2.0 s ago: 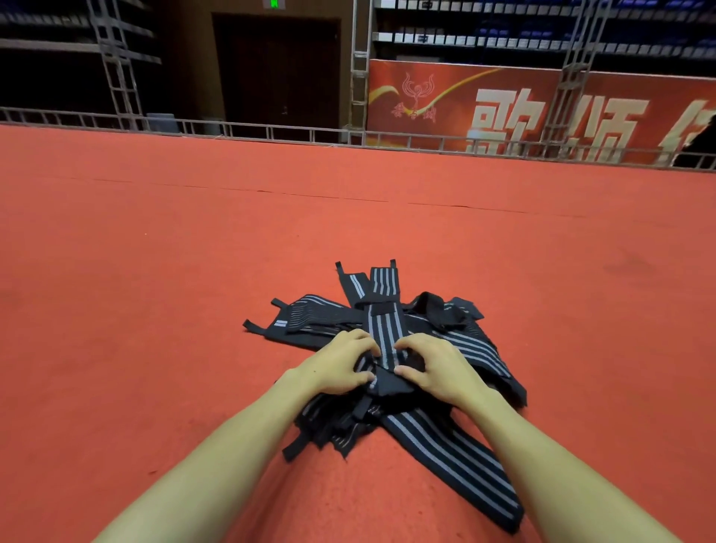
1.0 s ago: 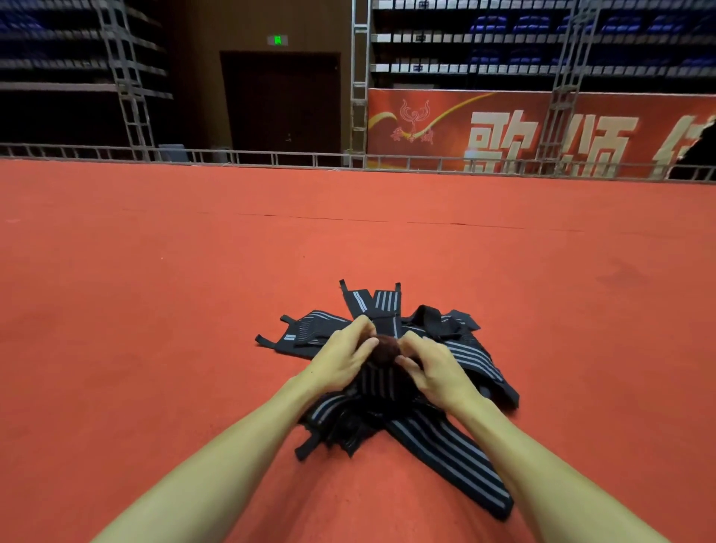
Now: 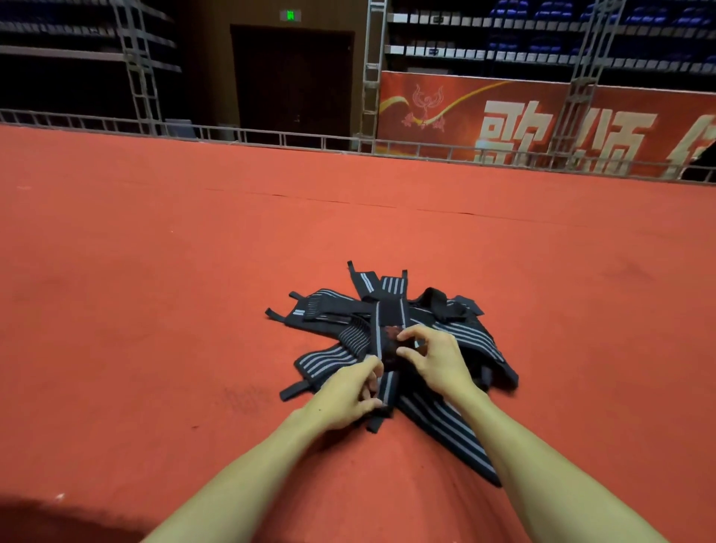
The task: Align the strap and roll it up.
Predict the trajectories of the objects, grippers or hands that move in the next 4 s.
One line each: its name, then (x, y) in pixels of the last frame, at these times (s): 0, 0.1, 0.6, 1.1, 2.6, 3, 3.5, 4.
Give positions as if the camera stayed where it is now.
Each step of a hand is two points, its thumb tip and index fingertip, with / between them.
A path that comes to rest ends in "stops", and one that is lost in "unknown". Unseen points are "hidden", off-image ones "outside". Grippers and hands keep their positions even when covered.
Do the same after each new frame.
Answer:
black grey-striped strap with reddish velcro tab: (394, 356) (395, 355) (407, 350) (423, 345) (491, 217) (531, 230) (543, 273) (582, 376)
black grey-striped strap with thumb loop: hidden hidden (389, 374) (371, 388) (376, 391) stops
left hand: (381, 397)/(379, 375) (383, 380)/(384, 364) (391, 342)/(394, 317) (371, 374)/(376, 346) (462, 262)/(483, 226) (486, 298)/(516, 234) (526, 365)/(529, 292) (559, 453)/(566, 414)
right hand: (396, 351)/(396, 341) (399, 347)/(398, 338) (409, 317)/(408, 309) (413, 315)/(415, 297) (538, 116)/(545, 70) (616, 46)/outside (686, 70)/outside (652, 267)/(664, 224)

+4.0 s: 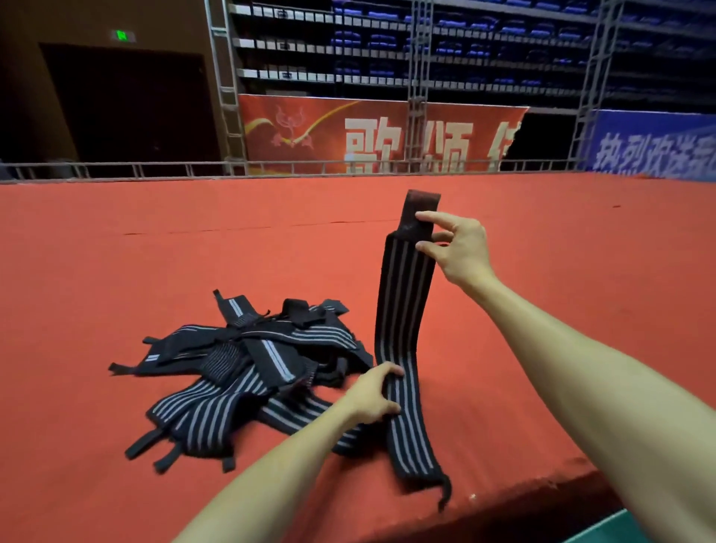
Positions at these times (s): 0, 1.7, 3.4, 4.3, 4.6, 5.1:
black grey-striped strap with reddish velcro tab: (397, 341) (376, 372) (374, 376) (390, 368) (387, 368) (351, 312)
black grey-striped strap with black velcro tab: (313, 335) (313, 335) (313, 335) (333, 338) (286, 334) (152, 248)
black grey-striped strap with thumb loop: (218, 412) (223, 404) (219, 438) stops
left hand: (398, 410)/(401, 376) (194, 401)/(207, 396) (198, 406)/(220, 404) (334, 344)/(337, 332) (292, 333)/(284, 334) (181, 184)/(168, 176)
right hand: (416, 246)/(415, 213) (357, 305)/(353, 276) (355, 303)/(351, 276) (411, 313)/(408, 290) (390, 302)/(387, 277) (348, 212)/(341, 178)

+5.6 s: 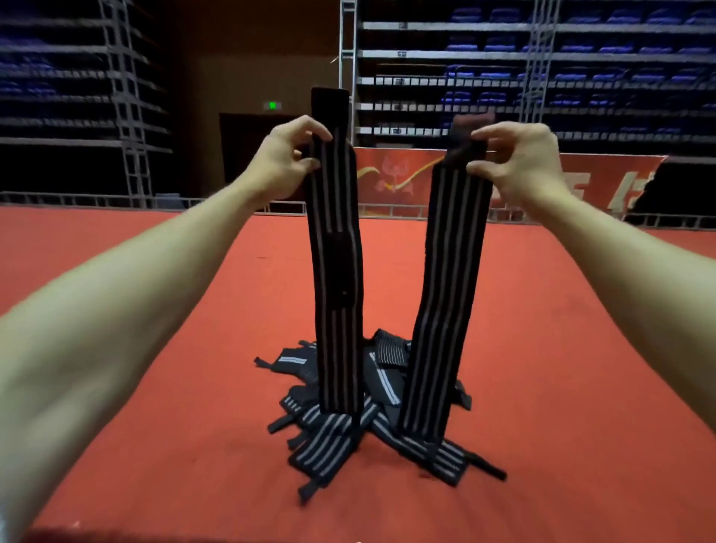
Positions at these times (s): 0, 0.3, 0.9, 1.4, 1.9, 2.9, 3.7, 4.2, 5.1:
black grey-striped strap with reddish velcro tab: (447, 286) (460, 273) (456, 274) (447, 299) (444, 296) (461, 271) (446, 299) (442, 314) (451, 312)
black grey-striped strap with black velcro tab: (337, 263) (328, 269) (348, 263) (388, 305) (419, 308) (382, 259) (435, 301) (438, 313) (449, 310)
left hand: (313, 162)/(330, 141) (304, 153)/(322, 132) (339, 168)/(358, 148) (397, 185)/(402, 177) (419, 198)/(422, 179) (373, 157)/(387, 131) (441, 175)/(440, 130) (440, 189)/(427, 177) (456, 171)/(451, 156)
right hand: (464, 167)/(470, 133) (469, 164)/(476, 127) (470, 166)/(481, 130) (451, 188)/(450, 164) (452, 190)/(453, 163) (478, 159)/(487, 126) (453, 172)/(462, 143) (460, 194)/(463, 164) (466, 163)/(477, 151)

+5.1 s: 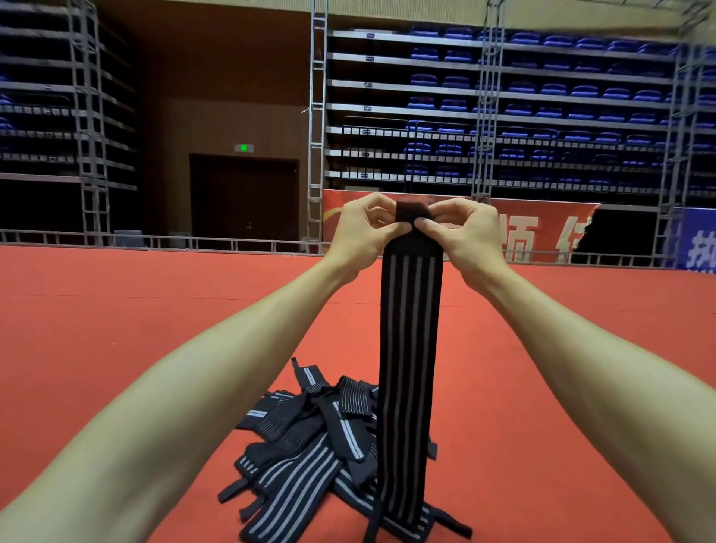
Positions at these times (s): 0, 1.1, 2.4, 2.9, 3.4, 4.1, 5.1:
black grey-striped strap with reddish velcro tab: (407, 364) (407, 371) (404, 349) (402, 322) (394, 385) (393, 425) (388, 435)
black grey-striped strap with black velcro tab: (403, 364) (402, 371) (399, 349) (398, 322) (391, 385) (390, 425) (386, 435)
left hand: (406, 229)/(401, 217) (402, 218)/(395, 203) (398, 329)/(408, 274) (384, 425)/(388, 360) (388, 471)/(385, 410) (377, 487)/(380, 455) (387, 309)/(382, 293)
right hand: (415, 223)/(425, 212) (420, 216)/(431, 211) (411, 238)/(416, 202) (414, 214)/(425, 179) (397, 273)/(403, 242) (396, 327)/(401, 302) (393, 331)/(395, 304)

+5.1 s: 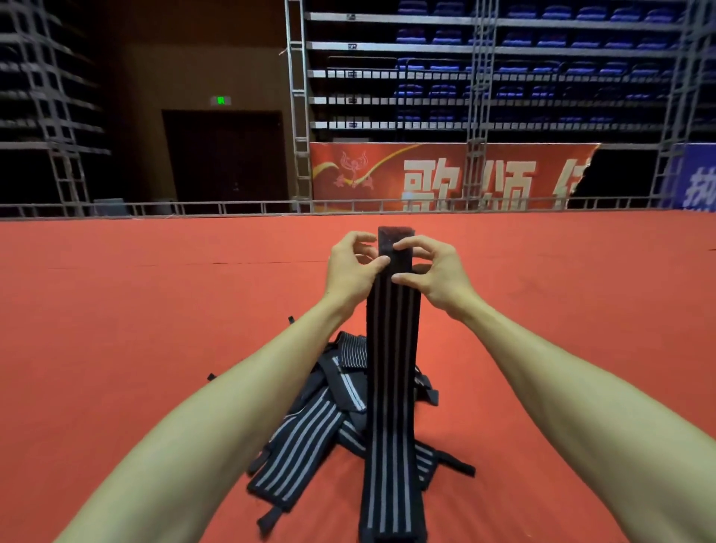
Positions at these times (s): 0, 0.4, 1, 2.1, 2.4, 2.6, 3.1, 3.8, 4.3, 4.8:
black grey-striped strap with reddish velcro tab: (392, 386) (391, 387) (391, 374) (397, 370) (391, 370) (395, 378) (395, 376) (400, 352) (368, 384) (370, 395)
black grey-striped strap with black velcro tab: (389, 386) (389, 387) (389, 374) (395, 370) (389, 370) (393, 379) (392, 376) (398, 352) (365, 384) (368, 395)
left hand: (384, 258)/(378, 241) (380, 248)/(384, 246) (378, 235)/(382, 236) (394, 261)/(383, 238) (389, 262)/(386, 247) (385, 264)/(383, 247) (394, 291)/(384, 259) (388, 457)/(385, 398) (373, 501)/(359, 438) (380, 499)/(372, 466)
right hand: (391, 281)/(393, 251) (389, 283)/(403, 253) (393, 272)/(410, 252) (409, 253)/(409, 250) (400, 261)/(401, 252) (396, 268)/(397, 258) (411, 262)/(405, 256) (422, 252)/(418, 245) (373, 279)/(367, 271) (376, 301)/(370, 294)

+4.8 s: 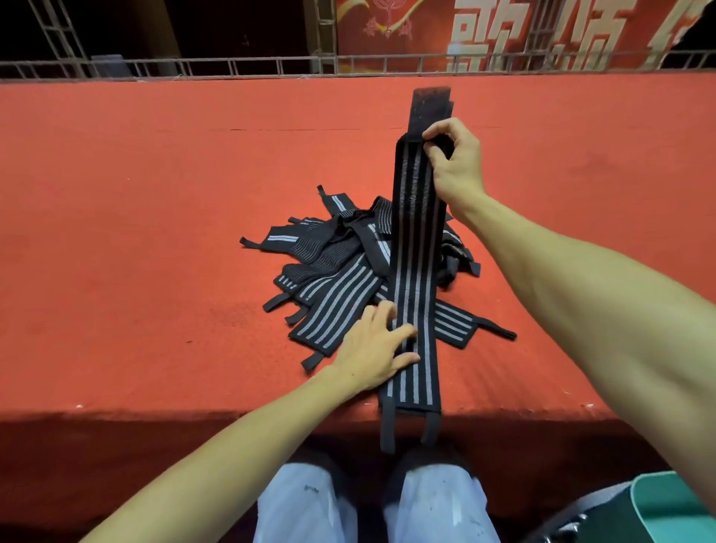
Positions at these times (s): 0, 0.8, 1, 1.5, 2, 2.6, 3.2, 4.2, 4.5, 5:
black grey-striped strap with reddish velcro tab: (415, 257) (413, 284) (412, 299) (417, 292) (417, 284) stops
black grey-striped strap with black velcro tab: (413, 257) (411, 284) (409, 299) (415, 292) (416, 284) stops
left hand: (419, 353)/(411, 325) (402, 260)/(406, 258) (402, 213)/(396, 206) (414, 175)/(411, 162) (418, 150)/(413, 121) (424, 153)/(427, 142) (419, 160)/(421, 154) (428, 167)/(431, 160) (426, 166)/(428, 158) (422, 162)/(432, 154)
right hand: (431, 150)/(425, 139) (428, 199)/(423, 191) (427, 230)/(424, 223) (429, 206)/(430, 198) (433, 156)/(443, 152) (441, 151)/(449, 140) (432, 155)/(433, 154) (434, 171)/(440, 161) (435, 167)/(440, 149) (431, 168)/(435, 158)

